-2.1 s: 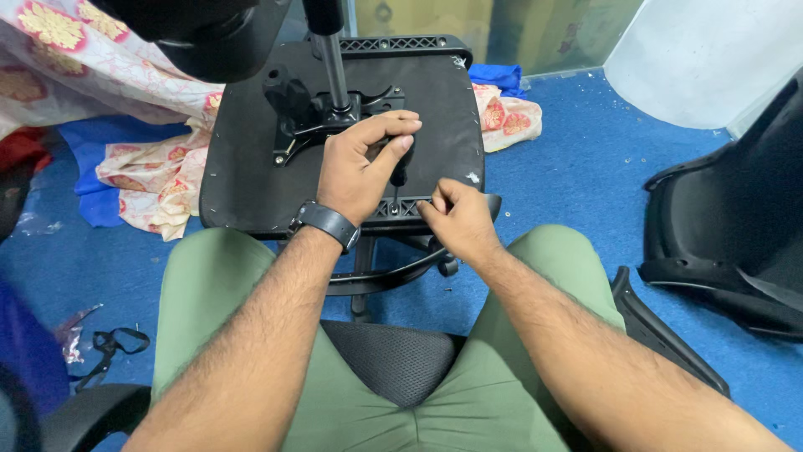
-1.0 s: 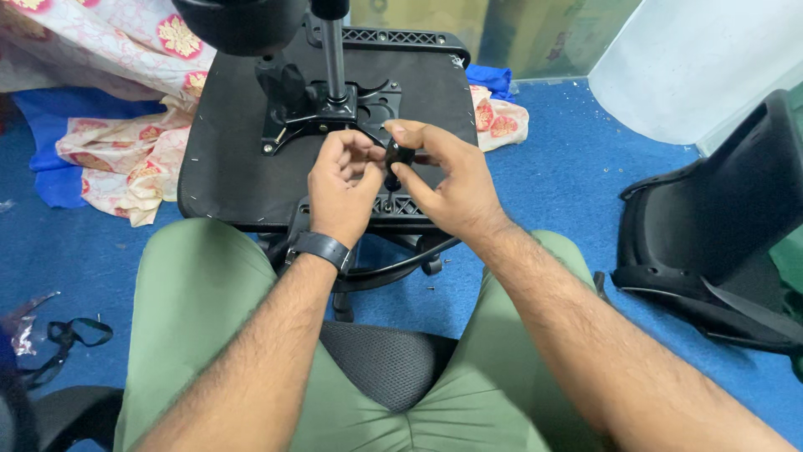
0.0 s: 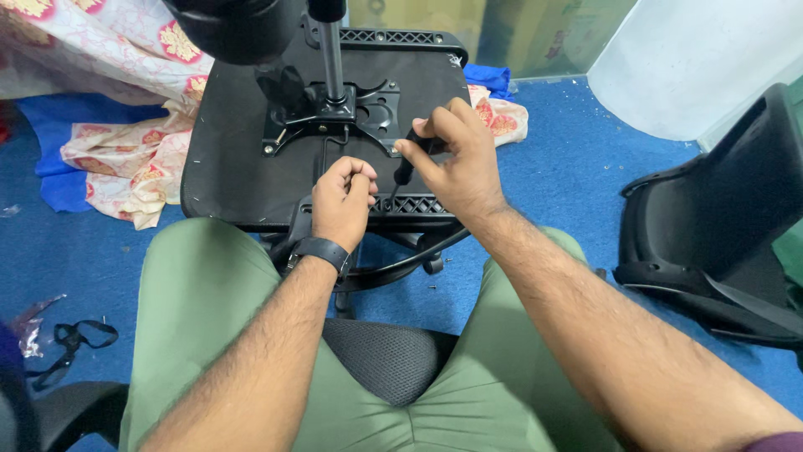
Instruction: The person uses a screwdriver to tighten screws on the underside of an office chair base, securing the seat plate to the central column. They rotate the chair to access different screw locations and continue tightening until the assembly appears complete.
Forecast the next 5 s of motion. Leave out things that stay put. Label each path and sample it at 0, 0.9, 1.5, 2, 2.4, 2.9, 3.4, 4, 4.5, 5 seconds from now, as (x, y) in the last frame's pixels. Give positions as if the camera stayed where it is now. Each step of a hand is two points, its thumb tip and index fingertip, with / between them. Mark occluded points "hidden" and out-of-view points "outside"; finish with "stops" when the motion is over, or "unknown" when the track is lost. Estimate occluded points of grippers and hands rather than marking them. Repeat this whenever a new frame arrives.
black-handled screwdriver: (404, 171) (416, 168) (399, 165) (401, 161) (404, 167) (407, 166) (407, 168) (408, 167) (412, 166) (433, 149)
left hand: (364, 174)/(374, 177) (441, 227)/(441, 240) (371, 214)/(368, 216) (369, 214)/(365, 215) (374, 216)/(370, 215) (382, 219)/(375, 219) (388, 233)/(377, 222) (388, 245)/(378, 222) (401, 253)/(402, 245) (291, 177)/(278, 173)
right hand: (398, 148)/(427, 135) (426, 155)/(439, 136) (403, 156)/(419, 135) (403, 151)/(416, 129) (396, 154)/(424, 137) (386, 163)/(409, 151) (400, 152)/(425, 137) (400, 153)/(418, 136) (398, 152)/(425, 134) (421, 158)/(444, 132)

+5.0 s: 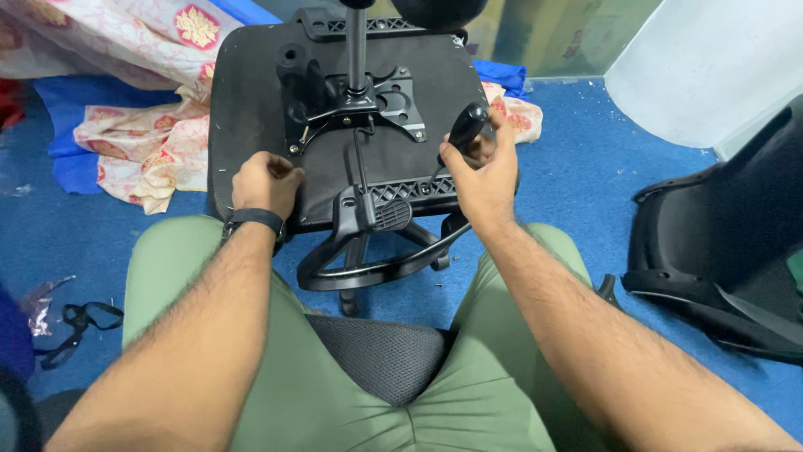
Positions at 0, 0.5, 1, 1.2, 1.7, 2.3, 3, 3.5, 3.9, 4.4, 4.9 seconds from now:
black-handled screwdriver: (457, 141) (467, 171) (461, 180) (458, 181) (458, 183) (456, 197) (407, 225) (417, 174) (408, 229) (403, 236) (465, 140)
black office chair seat with armrests and wheeled column: (351, 119) (311, 112) stops
left hand: (305, 174)/(292, 170) (279, 147)/(269, 132) (276, 138)/(273, 133) (276, 142)/(272, 132) (244, 145)/(231, 128) (231, 147)/(231, 139) (279, 163)/(279, 160) (286, 165)/(282, 162) (287, 167)/(284, 163) (301, 172)/(302, 168) (328, 187)/(328, 178)
right hand: (445, 150)/(468, 123) (428, 166)/(435, 172) (422, 174)/(429, 176) (420, 174)/(427, 175) (419, 175)/(427, 178) (416, 173)/(421, 188) (425, 224)/(427, 215) (416, 205)/(434, 193) (416, 226)/(431, 213) (410, 248)/(419, 228) (452, 147)/(451, 162)

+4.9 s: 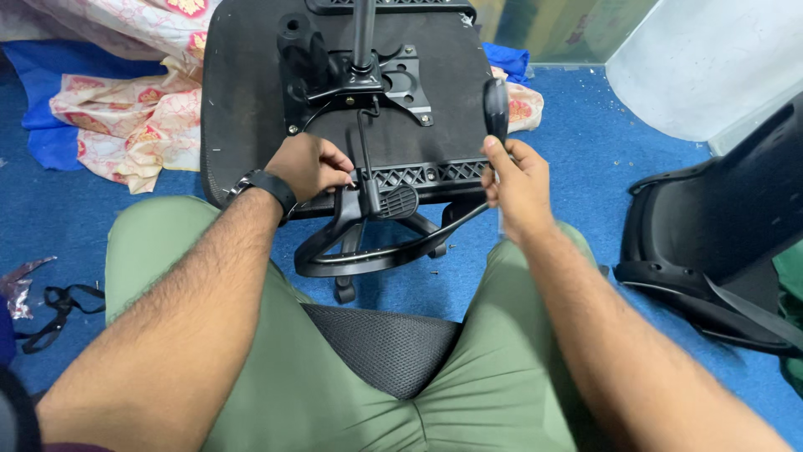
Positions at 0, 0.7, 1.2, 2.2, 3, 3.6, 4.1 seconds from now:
black-handled screwdriver: (498, 138) (485, 152) (473, 165) (473, 162) (450, 134) (408, 138) (405, 137)
small metal screw: (353, 185) (363, 188) (372, 185) (364, 192) (368, 192) stops
left hand: (347, 180)/(348, 170) (357, 190)/(358, 179) (367, 189)/(371, 180) (357, 188)/(355, 180) (366, 197)/(364, 184) (372, 199)/(372, 185) (373, 200)/(373, 187)
right hand: (484, 145)/(481, 160) (476, 157)/(467, 161) (452, 177)/(468, 157) (449, 172)/(465, 154) (435, 144)/(492, 76) (399, 150)/(428, 77) (397, 149)/(420, 75)

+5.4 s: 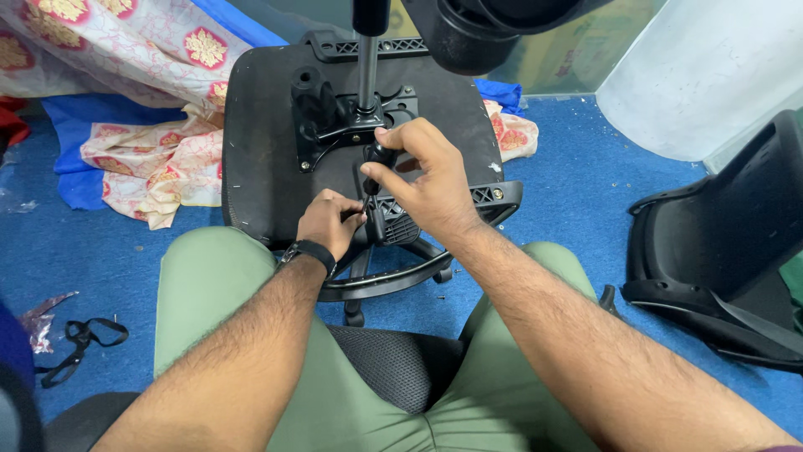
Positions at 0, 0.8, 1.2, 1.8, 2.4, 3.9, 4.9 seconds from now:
right hand: (371, 171)/(379, 140) (377, 170)/(385, 138) (382, 167)/(387, 134) (375, 167)/(381, 137) (376, 168)/(387, 139) (371, 175)/(378, 153) (364, 178)/(378, 161)

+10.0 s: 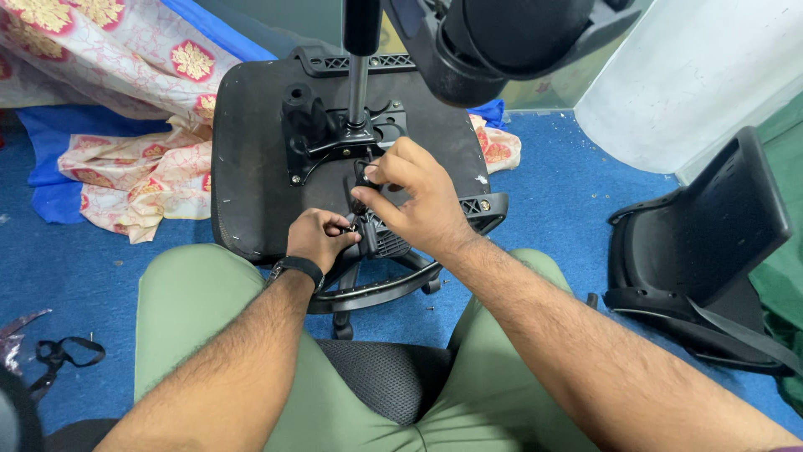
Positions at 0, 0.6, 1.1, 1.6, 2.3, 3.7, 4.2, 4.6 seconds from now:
black-handled screwdriver: (361, 193) (357, 195) (361, 199) (360, 198) (369, 193) (385, 187) (385, 184) (379, 183)
left hand: (357, 240)/(346, 226) (355, 241)/(348, 227) (354, 240)/(347, 226) (353, 241)/(347, 228) (330, 98)/(345, 91) (346, 202)/(344, 190) (370, 255)/(363, 224) (369, 255)/(360, 219)
right hand: (359, 194)/(372, 178) (357, 202)/(370, 189) (362, 200)/(376, 186) (357, 201)/(371, 188) (371, 197)/(381, 178) (379, 187)/(387, 167) (384, 184)/(398, 163) (376, 182)/(390, 164)

